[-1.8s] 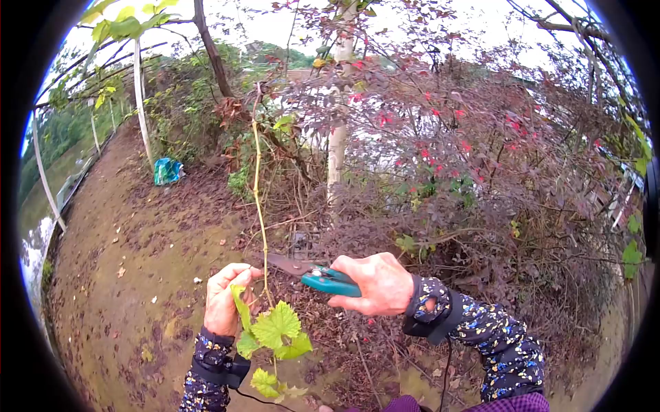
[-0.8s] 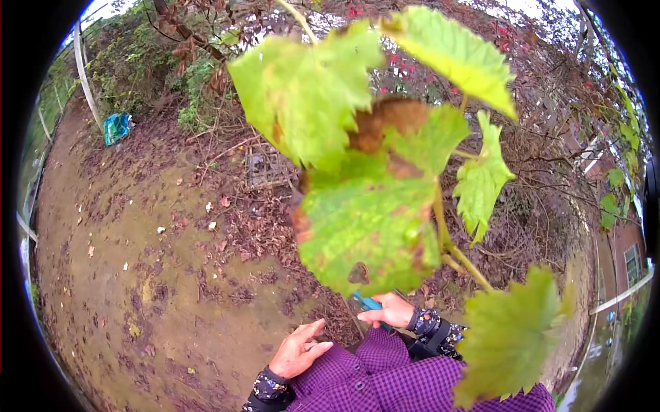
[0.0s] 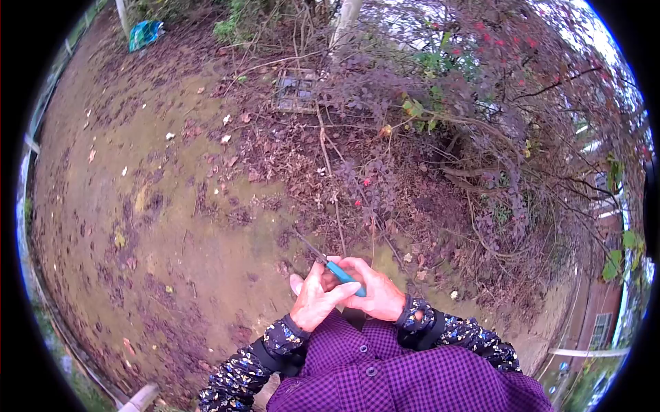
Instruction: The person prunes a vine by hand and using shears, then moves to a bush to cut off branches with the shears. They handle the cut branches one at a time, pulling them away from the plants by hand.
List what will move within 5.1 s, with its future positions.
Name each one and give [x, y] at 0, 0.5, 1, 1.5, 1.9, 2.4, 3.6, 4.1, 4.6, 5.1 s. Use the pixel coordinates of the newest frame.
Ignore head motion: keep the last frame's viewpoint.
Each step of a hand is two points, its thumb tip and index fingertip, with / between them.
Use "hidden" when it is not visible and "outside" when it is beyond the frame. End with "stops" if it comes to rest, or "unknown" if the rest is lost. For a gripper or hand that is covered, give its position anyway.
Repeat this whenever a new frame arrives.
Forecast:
teal-handled pruning shears: [331, 266] [309, 277] [320, 237] [401, 149] [425, 131] [422, 115] [417, 130] [413, 109] stops
left hand: [354, 283]/[341, 258] [331, 288]/[314, 264] [341, 246]/[324, 232] [380, 131]/[382, 129] [407, 102]/[404, 102] [399, 99]/[402, 104] [369, 122]/[367, 124] [423, 62]/[425, 59] [416, 85]/[415, 82] [416, 79]/[414, 80]
right hand: [339, 298]/[336, 258] [315, 308]/[310, 264] [329, 261]/[326, 225] [399, 153]/[393, 158] [419, 136]/[426, 136] [422, 121]/[430, 119] [415, 134]/[419, 137] [412, 115]/[424, 113] [413, 115]/[425, 111] [412, 116]/[417, 119]

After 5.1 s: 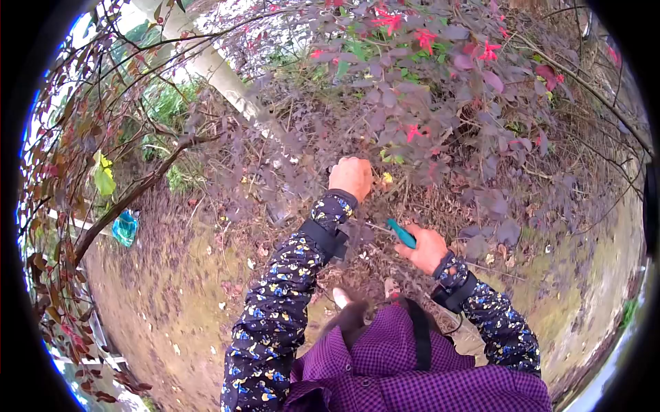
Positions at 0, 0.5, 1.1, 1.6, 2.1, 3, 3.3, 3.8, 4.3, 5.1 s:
teal-handled pruning shears: [396, 229] [424, 254] [394, 259] [383, 248] [359, 217] [368, 221] [383, 252] [369, 248] [365, 231] [371, 232]
thin brown twig: hidden hidden hidden [284, 190] [287, 189] [278, 222] hidden hidden hidden hidden
left hand: [367, 173]/[366, 172] [310, 286]/[308, 282] [271, 252]/[266, 235] [285, 190]/[292, 178] [296, 184]/[297, 178] [280, 233]/[279, 223] [263, 250]/[266, 248] [304, 253]/[309, 250] [307, 257]/[312, 256] [321, 255]/[317, 246]
right hand: [401, 245]/[409, 230] [418, 270]/[427, 257] [391, 282]/[398, 255] [372, 280]/[383, 258] [365, 241]/[373, 201] [359, 251]/[373, 213] [377, 281]/[389, 263] [368, 276]/[376, 268] [369, 253]/[374, 248] [376, 254]/[379, 244]

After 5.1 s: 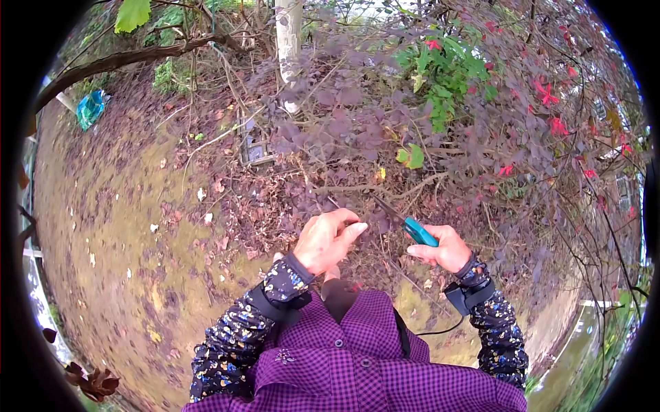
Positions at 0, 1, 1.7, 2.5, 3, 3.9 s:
teal-handled pruning shears: [410, 226] [414, 231] [415, 231] [404, 286] [397, 282] [406, 326]
left hand: [363, 229]/[352, 216] [355, 219]/[355, 222] [353, 227]/[351, 230] [265, 275]/[262, 275] [280, 256]/[275, 248] [291, 140]/[293, 144]
right hand: [412, 248]/[409, 239] [413, 252]/[414, 248] [413, 252]/[412, 245] [404, 301]/[406, 304] [399, 296]/[404, 297] [403, 337]/[406, 332]

